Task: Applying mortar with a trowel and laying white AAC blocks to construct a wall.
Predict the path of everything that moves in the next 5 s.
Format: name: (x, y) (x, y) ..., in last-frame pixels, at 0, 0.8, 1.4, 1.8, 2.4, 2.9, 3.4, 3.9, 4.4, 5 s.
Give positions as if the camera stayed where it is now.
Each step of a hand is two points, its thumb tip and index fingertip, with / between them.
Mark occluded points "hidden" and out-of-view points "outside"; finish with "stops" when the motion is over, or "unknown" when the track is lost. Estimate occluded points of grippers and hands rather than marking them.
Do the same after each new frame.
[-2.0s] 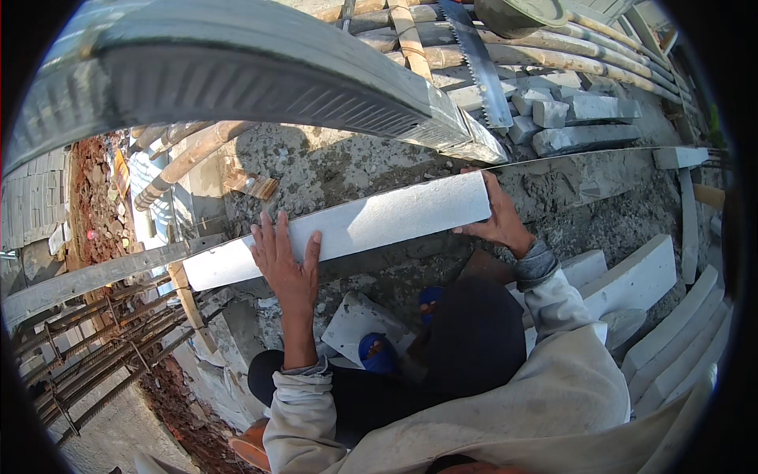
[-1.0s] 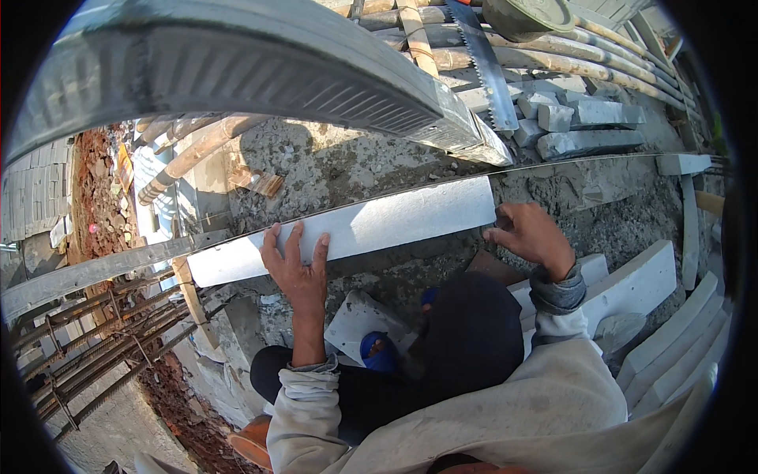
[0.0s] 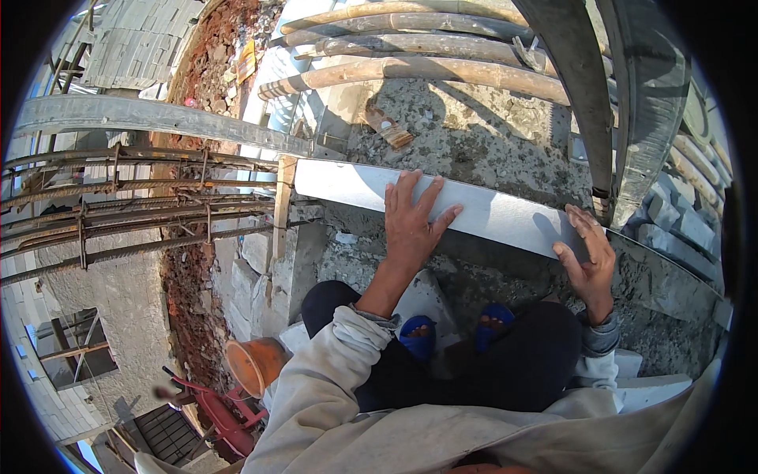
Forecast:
long white AAC block: (441, 206) (465, 209) (467, 211) (467, 209) (466, 211) (466, 210) (444, 202) (441, 200) (455, 206) (460, 206)
left hand: (456, 210)/(439, 180) (509, 252)/(524, 227) (508, 249)/(523, 227) (508, 250)/(525, 228) (508, 251)/(524, 229) (508, 252)/(524, 230) (524, 259)/(530, 229) (524, 254)/(530, 227) (519, 254)/(526, 228) unknown
right hand: (555, 248)/(568, 214) (620, 231)/(610, 260) (605, 227)/(596, 254) (600, 225)/(593, 254) (604, 229)/(597, 261) (588, 225)/(585, 255) (587, 220)/(584, 248) (592, 219)/(588, 246) (588, 223)/(581, 251) (583, 209)/(578, 235)

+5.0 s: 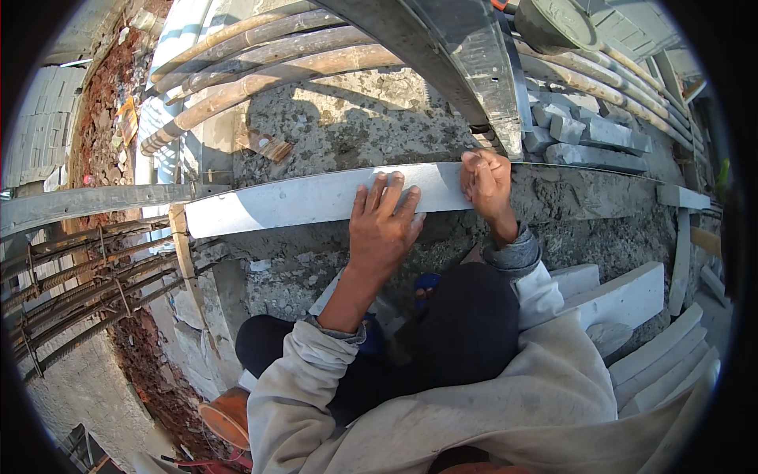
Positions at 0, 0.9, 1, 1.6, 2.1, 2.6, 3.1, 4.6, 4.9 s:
long white AAC block: (341, 197) (343, 198) (346, 197) (343, 199) (348, 198) (347, 196) (357, 195) (335, 190) (338, 186)
right hand: (467, 154)/(472, 180) (492, 175)/(500, 204) (488, 175)/(495, 203) (489, 179)/(495, 203) (489, 191)/(492, 186) (488, 194)/(488, 190) (472, 212)/(479, 163) (490, 216)/(490, 181) (501, 209)/(499, 183)

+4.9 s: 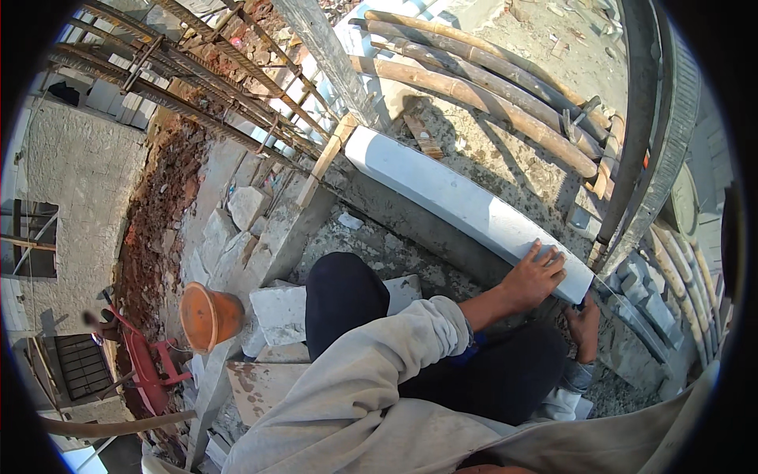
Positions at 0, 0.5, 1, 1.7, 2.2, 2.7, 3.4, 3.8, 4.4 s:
trowel with wooden handle: (576, 456) (576, 456) (576, 456) (576, 456) (576, 456) (582, 413) (532, 315) (535, 338) (558, 360)
left hand: (549, 287)/(562, 270) (550, 288)/(561, 272) (544, 287)/(558, 272) (541, 287)/(555, 272) (539, 270)/(552, 259) (534, 252)/(547, 253) (538, 266)/(549, 259) stops
right hand: (568, 308)/(578, 290) (608, 272)/(597, 292) (608, 272)/(596, 292) (601, 269)/(590, 289) (563, 413)/(554, 423) (536, 437)/(536, 442) (538, 348)/(544, 349) (538, 369)/(539, 375) (518, 384)/(517, 384)

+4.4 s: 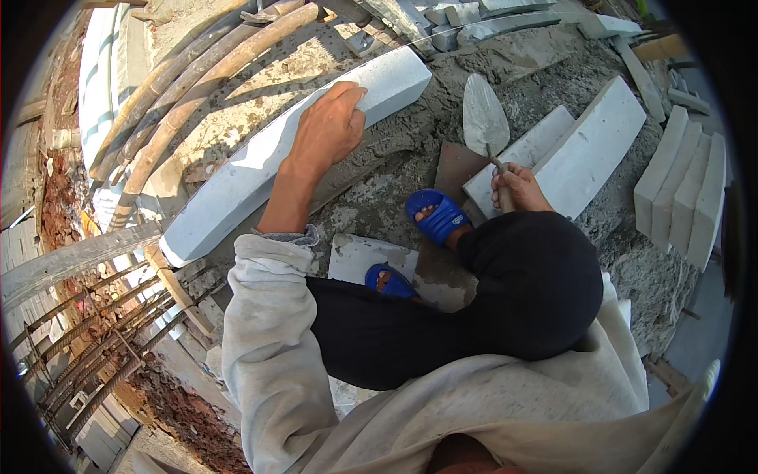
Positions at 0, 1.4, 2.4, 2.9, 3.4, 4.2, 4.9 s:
trowel with wooden handle: (486, 123) (413, 163) (522, 102) (457, 157) (438, 153) (469, 128) (534, 50)
left hand: (351, 111)/(359, 93) (331, 129)/(328, 113) (332, 136)/(332, 116) (305, 196)/(304, 169) (281, 243)/(275, 215) (302, 220)/(294, 198) (286, 229)/(279, 206)
right hand: (492, 178)/(492, 179) (396, 213)/(394, 214) (485, 112)/(481, 120) (493, 159)/(498, 149) (470, 137)/(478, 132) (515, 129)/(516, 115) (567, 78)/(570, 75)

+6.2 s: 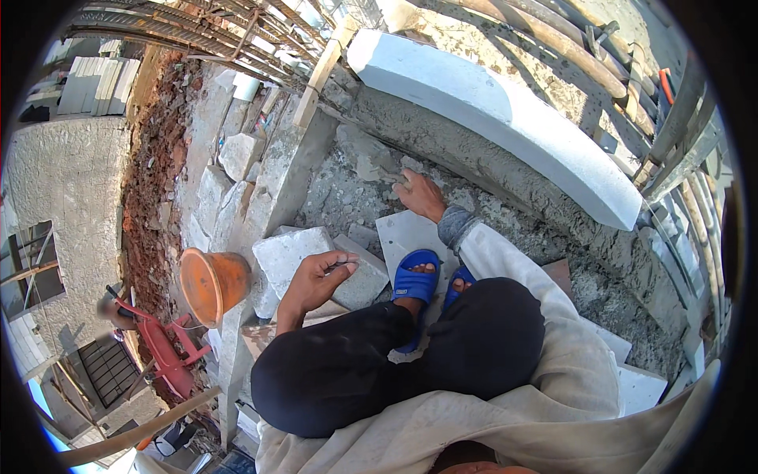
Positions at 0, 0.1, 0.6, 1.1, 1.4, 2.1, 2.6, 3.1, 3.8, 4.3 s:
trowel with wooden handle: (377, 164) (376, 158) (420, 172) (490, 208) (571, 254) (603, 286) (399, 128) (427, 135) (537, 205) (573, 236)
left hand: (353, 269)/(356, 263) (354, 268)/(356, 262) (359, 257)/(362, 249) (384, 243)/(387, 234) (392, 236)/(395, 230) (385, 234)/(387, 226) (371, 248)/(374, 240) (371, 253)/(372, 244) (388, 243)/(389, 234) (387, 238)/(389, 231)
right hand: (399, 188)/(404, 179) (399, 186)/(405, 175) (449, 209)/(454, 199) (520, 248)/(527, 244) (596, 301)/(605, 292) (615, 334)/(614, 339) (424, 154)/(441, 154) (447, 166)/(455, 168) (549, 249)/(557, 254) (581, 282)/(588, 282)

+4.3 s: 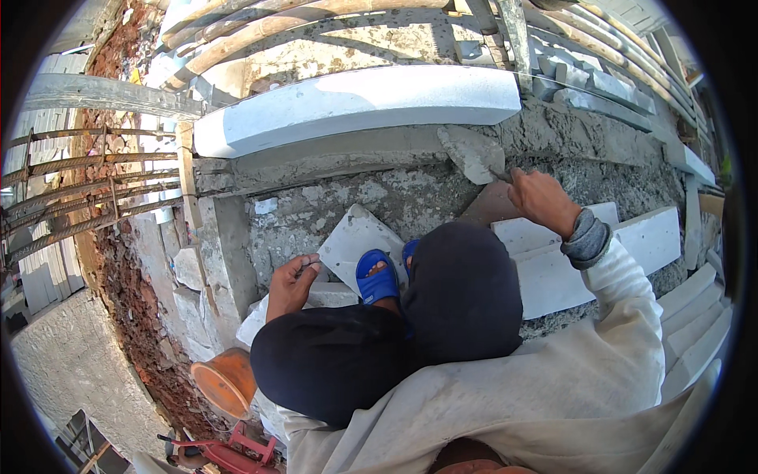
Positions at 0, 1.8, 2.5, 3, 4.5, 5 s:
trowel with wooden handle: (475, 154) (462, 148) (459, 150) (511, 153) (484, 160) (498, 155)
right hand: (511, 187)/(520, 182) (507, 162)/(511, 157) (497, 178)/(504, 170) (549, 182)/(554, 176) (537, 165)/(550, 174) (542, 179)/(550, 173)

